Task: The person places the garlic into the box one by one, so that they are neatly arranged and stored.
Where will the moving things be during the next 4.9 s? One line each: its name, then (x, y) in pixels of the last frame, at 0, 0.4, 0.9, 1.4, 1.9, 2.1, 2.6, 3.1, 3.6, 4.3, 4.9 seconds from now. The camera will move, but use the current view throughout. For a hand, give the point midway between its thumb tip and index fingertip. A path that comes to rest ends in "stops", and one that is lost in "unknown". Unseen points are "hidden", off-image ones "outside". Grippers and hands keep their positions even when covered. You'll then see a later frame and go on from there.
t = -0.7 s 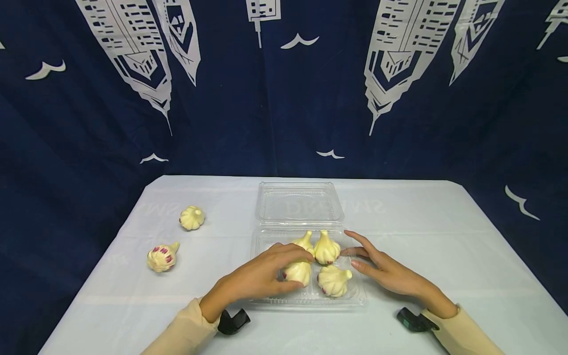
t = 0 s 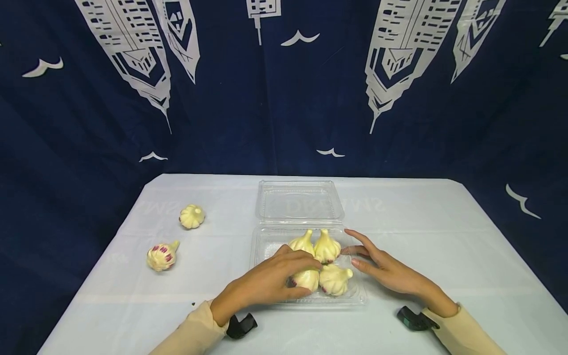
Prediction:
left hand: (323, 281) (321, 277) (322, 279) (321, 280) (317, 275) (313, 271) (294, 249) (264, 238) (218, 234) (186, 234) (189, 247)

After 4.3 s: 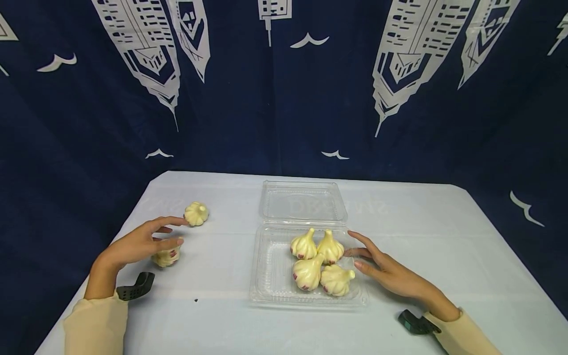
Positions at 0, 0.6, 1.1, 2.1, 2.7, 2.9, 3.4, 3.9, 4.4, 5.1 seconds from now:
garlic bulb with purple marks: (166, 254) (167, 253) (168, 252) (193, 242) (227, 224) (238, 223) (259, 224) (270, 231) (273, 234) (277, 240)
left hand: (191, 231) (194, 244) (192, 249) (215, 237) (248, 227) (260, 226) (281, 227) (291, 229) (291, 235) (292, 240)

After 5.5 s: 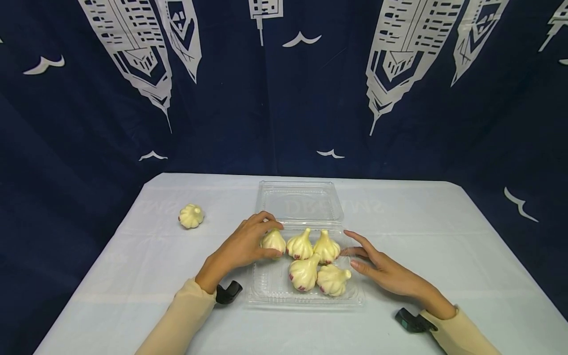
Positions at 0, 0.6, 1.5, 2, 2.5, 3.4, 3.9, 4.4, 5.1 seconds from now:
pale garlic bulb: (191, 216) (191, 216) (191, 216) (191, 216) (191, 216) (192, 216) (192, 216) (191, 216) (200, 207)
left hand: (289, 242) (288, 242) (258, 218) (234, 208) (215, 209) (206, 213) (203, 212) (204, 211) (215, 204)

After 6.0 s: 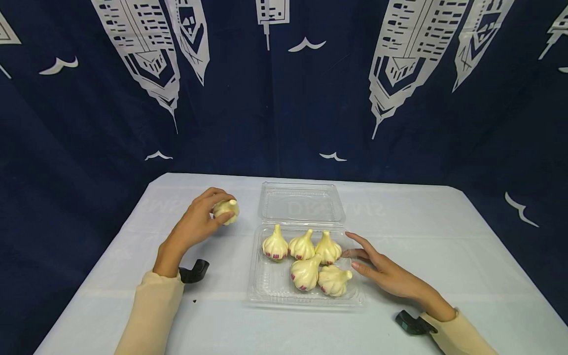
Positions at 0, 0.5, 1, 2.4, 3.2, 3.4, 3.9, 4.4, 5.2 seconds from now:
pale garlic bulb: (225, 211) (241, 218) (252, 224) (262, 238) (271, 253) (273, 261) (274, 269) (273, 272) (273, 277)
left hand: (240, 207) (255, 216) (265, 222) (277, 235) (285, 251) (286, 258) (287, 264) (286, 266) (284, 272)

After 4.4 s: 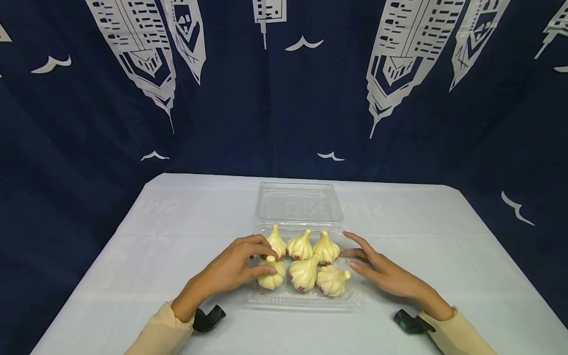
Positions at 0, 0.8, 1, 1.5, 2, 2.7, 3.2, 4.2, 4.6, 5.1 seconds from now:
left hand: (284, 267) (282, 273) (282, 270) (277, 264) (270, 259) (260, 209) (258, 198) (266, 205) (263, 195) (259, 189)
right hand: (354, 248) (354, 248) (355, 248) (356, 247) (360, 243) (358, 223) (352, 207) (346, 209) (351, 203) (356, 194)

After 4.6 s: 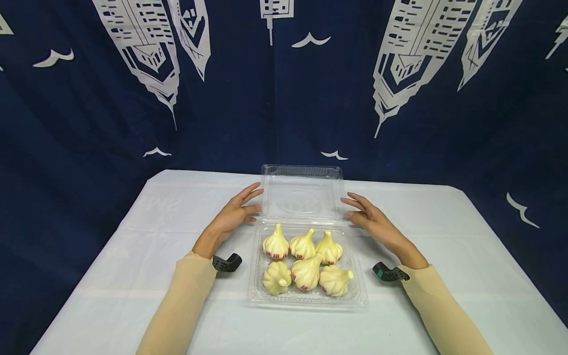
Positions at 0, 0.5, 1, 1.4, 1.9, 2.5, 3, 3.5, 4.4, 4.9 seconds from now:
clear plastic clamshell box: (305, 240) (306, 235) (307, 238) (307, 252) (309, 261) stops
left hand: (266, 194) (263, 188) (260, 196) (257, 214) (256, 248) (261, 279) stops
right hand: (355, 203) (361, 194) (368, 200) (379, 220) (382, 255) (375, 293) (371, 291) (369, 288) stops

